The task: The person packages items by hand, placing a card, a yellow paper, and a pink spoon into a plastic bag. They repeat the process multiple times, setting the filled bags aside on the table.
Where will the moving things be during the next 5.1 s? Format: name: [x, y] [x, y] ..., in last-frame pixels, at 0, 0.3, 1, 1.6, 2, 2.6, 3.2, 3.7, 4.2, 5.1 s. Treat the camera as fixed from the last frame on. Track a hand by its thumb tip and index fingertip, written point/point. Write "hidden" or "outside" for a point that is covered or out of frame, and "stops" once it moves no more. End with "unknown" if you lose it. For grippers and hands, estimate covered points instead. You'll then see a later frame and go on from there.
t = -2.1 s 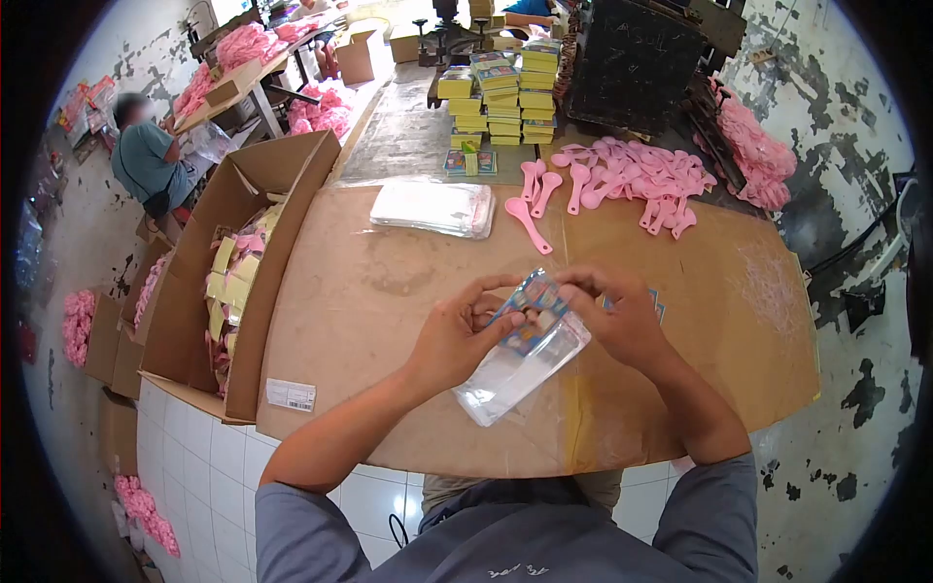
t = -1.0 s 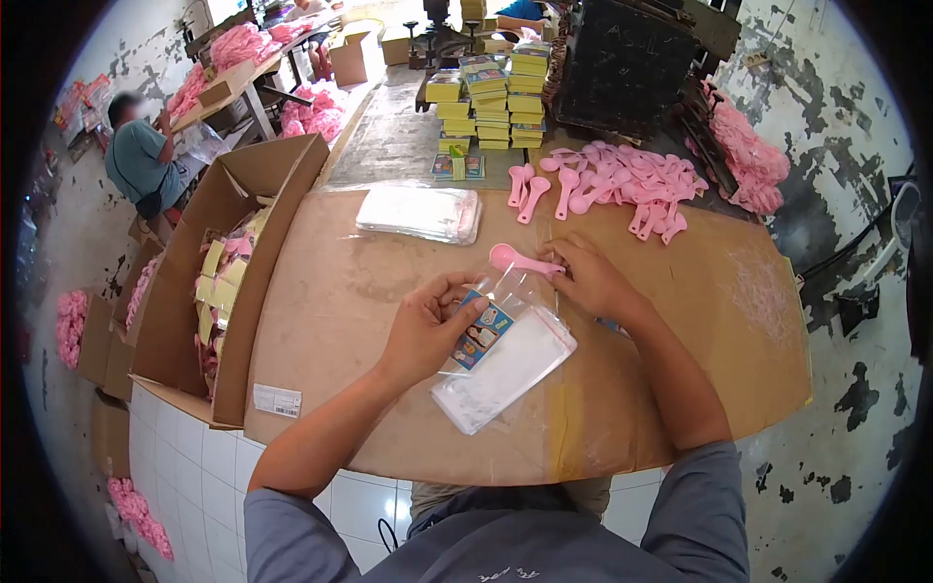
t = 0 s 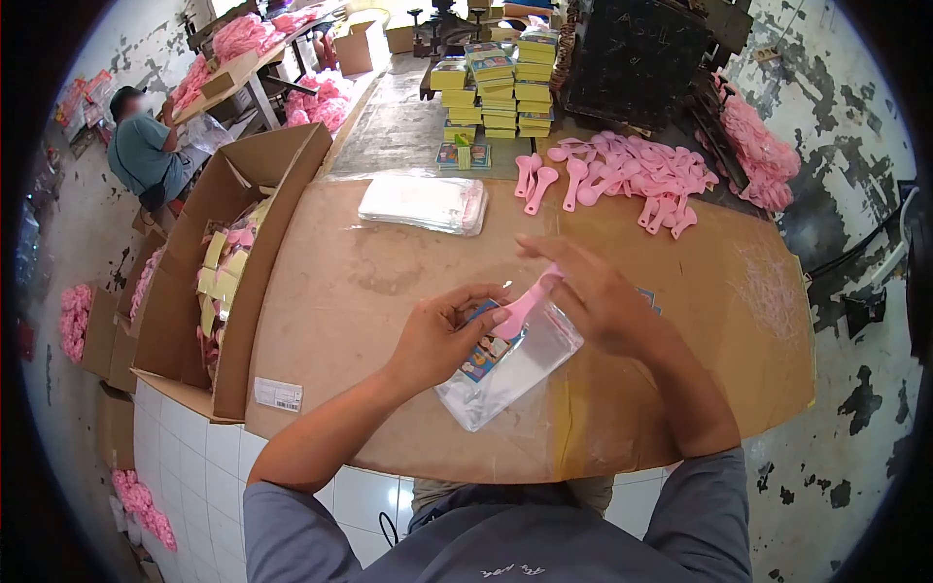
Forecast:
clear plastic bag: [493, 335] [495, 344] [525, 358] [519, 372] [515, 372] [513, 357] [508, 355] [522, 347] [524, 349] [523, 329]
blue picture card with yellow back: [487, 341] [492, 360] [529, 355] [520, 385] [515, 379] [513, 350] [508, 346] [522, 335] [523, 335] [524, 314]
pink plastic spoon: [526, 303] [488, 347] hidden hidden hidden hidden hidden hidden [527, 370] [527, 358]
left hand: [500, 314]/[506, 293] [498, 321]/[510, 304] [531, 356]/[535, 287] [518, 340]/[523, 304] [520, 343]/[523, 300] [500, 305]/[507, 277] [494, 305]/[503, 290] [493, 304]/[502, 291] [483, 300]/[497, 294] [499, 322]/[506, 293]
right hand: [547, 286]/[527, 244] [553, 294]/[517, 247] [583, 296]/[576, 277] [546, 317]/[542, 294] [577, 278]/[583, 262] [782, 274]/[778, 240] [531, 320]/[518, 299] [544, 304]/[534, 295] [554, 306]/[541, 300] [551, 324]/[538, 290]

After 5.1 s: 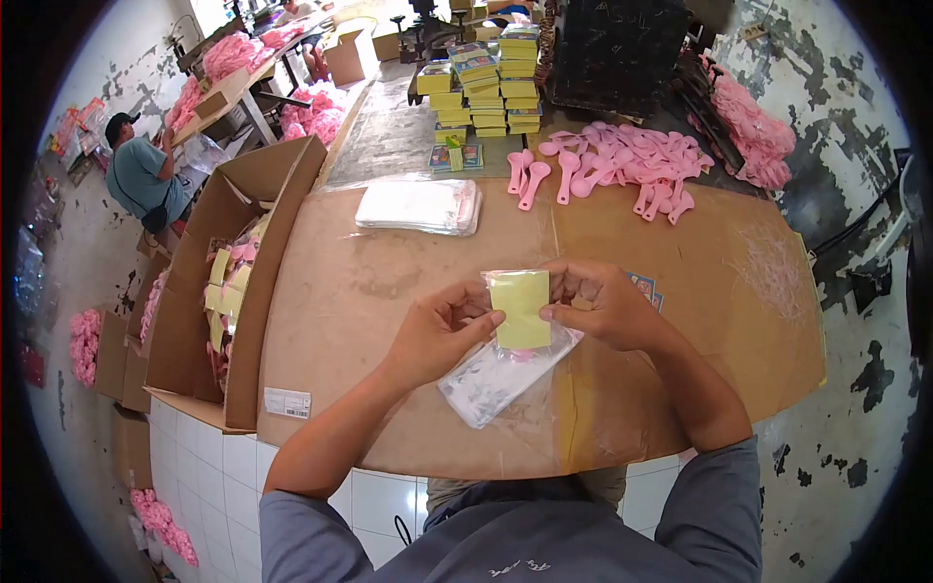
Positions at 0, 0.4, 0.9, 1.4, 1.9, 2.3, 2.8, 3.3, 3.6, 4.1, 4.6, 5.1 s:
pink plastic spoon: [534, 185] [534, 185] [534, 185] [534, 185] [534, 185] [534, 185] [534, 185] [534, 216] [545, 259] [541, 269] [534, 278] [492, 356]
blue picture card with yellow back: [641, 289] [633, 290] [626, 292] [622, 286] [589, 298] [575, 304] [501, 339] [484, 328] [492, 338] [506, 353] [505, 357] [495, 370]
clear plastic bag: hidden hidden [510, 361] [511, 352] [506, 351] [500, 360] [497, 337] [488, 315] [496, 327] [511, 347] [507, 351] [498, 354]
left hand: [496, 318]/[501, 289] [479, 303]/[484, 287] [475, 286]/[473, 283] [505, 312]/[498, 309] [506, 313]/[502, 298] [518, 331]/[515, 294] [501, 311]/[498, 275] [483, 294]/[485, 276] [498, 308]/[501, 286] [511, 322]/[517, 303] [509, 312]/[515, 296] [508, 312]/[517, 291]
right hand: [547, 317]/[532, 284] [555, 292]/[539, 257] [645, 292]/[644, 264] [640, 277]/[641, 266] [605, 288]/[597, 272] [593, 292]/[582, 273] [532, 310]/[522, 291] [550, 217]/[535, 201] [544, 258]/[536, 214] [543, 261]/[547, 211] [541, 264]/[548, 228] [526, 300]/[513, 289]

